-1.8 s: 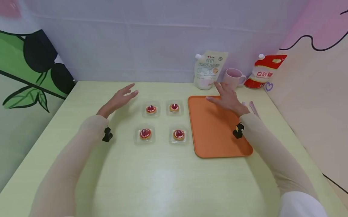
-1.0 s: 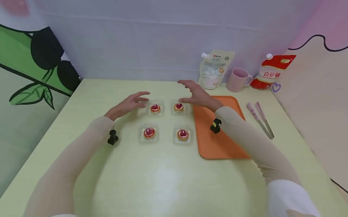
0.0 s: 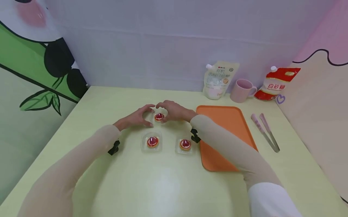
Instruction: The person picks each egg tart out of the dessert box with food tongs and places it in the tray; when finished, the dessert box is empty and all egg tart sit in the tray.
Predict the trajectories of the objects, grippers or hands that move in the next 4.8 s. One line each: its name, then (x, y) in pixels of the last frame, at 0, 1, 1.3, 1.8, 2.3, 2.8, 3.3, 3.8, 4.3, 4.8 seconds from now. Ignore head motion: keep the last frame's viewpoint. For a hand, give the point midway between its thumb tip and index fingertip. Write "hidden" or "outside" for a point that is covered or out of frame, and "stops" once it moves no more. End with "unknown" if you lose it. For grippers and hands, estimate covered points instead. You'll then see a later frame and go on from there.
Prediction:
clear plastic dome lid: (159, 116) (159, 116) (158, 115) (158, 115) (159, 114) (160, 111) (165, 106) (165, 104) (163, 99) (162, 98)
left hand: (150, 115) (152, 116) (152, 116) (151, 115) (152, 115) (151, 115) (152, 116) (152, 116) (151, 115) (148, 99)
right hand: (154, 115) (153, 116) (153, 117) (153, 116) (151, 114) (153, 113) (160, 108) (160, 104) (161, 96) (163, 88)

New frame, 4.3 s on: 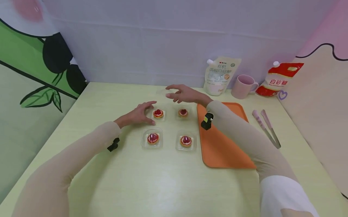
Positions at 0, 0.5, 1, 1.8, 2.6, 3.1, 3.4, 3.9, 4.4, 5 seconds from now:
clear plastic dome lid: (164, 96) (162, 94) (161, 94) (160, 92) (159, 91) (158, 91) (158, 93) (157, 97) stops
left hand: (152, 112) (149, 95) (152, 89) (150, 89) (147, 88) (147, 89) (146, 92) (147, 96) (147, 96) (143, 95)
right hand: (161, 93) (164, 85) (162, 85) (161, 85) (161, 84) (160, 86) (159, 90) (159, 94) (158, 93) (163, 89)

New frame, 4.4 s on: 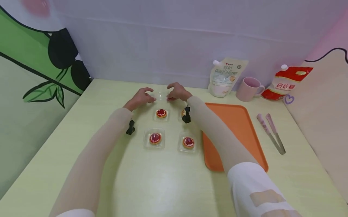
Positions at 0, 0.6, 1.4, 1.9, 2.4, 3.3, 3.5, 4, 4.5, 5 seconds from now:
left hand: (150, 95) (146, 94) (164, 91) (181, 103) (184, 110) stops
right hand: (162, 93) (167, 88) (183, 86) (190, 96) (188, 108) (185, 112) stops

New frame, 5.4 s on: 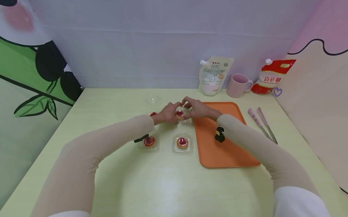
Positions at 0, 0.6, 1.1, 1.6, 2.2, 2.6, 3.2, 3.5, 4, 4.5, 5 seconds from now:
clear plastic dome lid: (182, 111) (183, 108) (190, 107) (187, 104) (184, 96) (183, 96) (182, 92) (181, 91) (181, 88) (179, 93) (181, 98)
left hand: (176, 114) (176, 113) (175, 114) (177, 110) (176, 89) (176, 89) (171, 87) (170, 87) (169, 87) (168, 92) (170, 97)
right hand: (177, 112) (180, 109) (188, 108) (186, 102) (185, 88) (183, 88) (184, 81) (182, 80) (183, 83) (182, 87) (182, 93)

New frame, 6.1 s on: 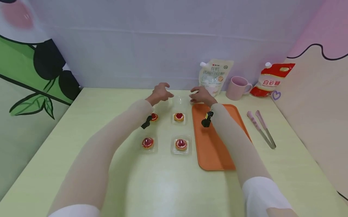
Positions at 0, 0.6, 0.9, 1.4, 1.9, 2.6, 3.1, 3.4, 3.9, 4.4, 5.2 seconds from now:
left hand: (167, 91) (156, 93) (145, 102) (136, 117) (136, 131) (141, 139) (142, 141) (141, 141) (142, 140) stops
right hand: (185, 94) (180, 88) (172, 92) (159, 102) (147, 120) (143, 135) (141, 143) (142, 142) (143, 141) (142, 145) (142, 142)

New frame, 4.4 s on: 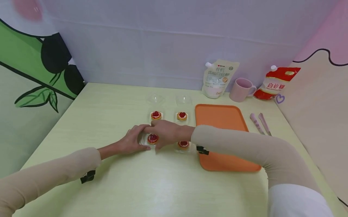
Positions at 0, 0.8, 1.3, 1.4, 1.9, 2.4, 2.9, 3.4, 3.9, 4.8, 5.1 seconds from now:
clear plastic dome lid: (153, 138) (153, 138) (154, 135) (154, 135) (159, 129) (160, 122) (157, 115) (156, 109) (155, 108) (148, 105) (142, 102)
left hand: (146, 137) (146, 137) (146, 137) (146, 137) (147, 137) (147, 137) (144, 125) (147, 105) (147, 105) (135, 102) (129, 102)
right hand: (146, 143) (145, 140) (144, 138) (144, 137) (152, 132) (155, 122) (155, 111) (153, 101) (153, 98) (149, 97) (143, 95)

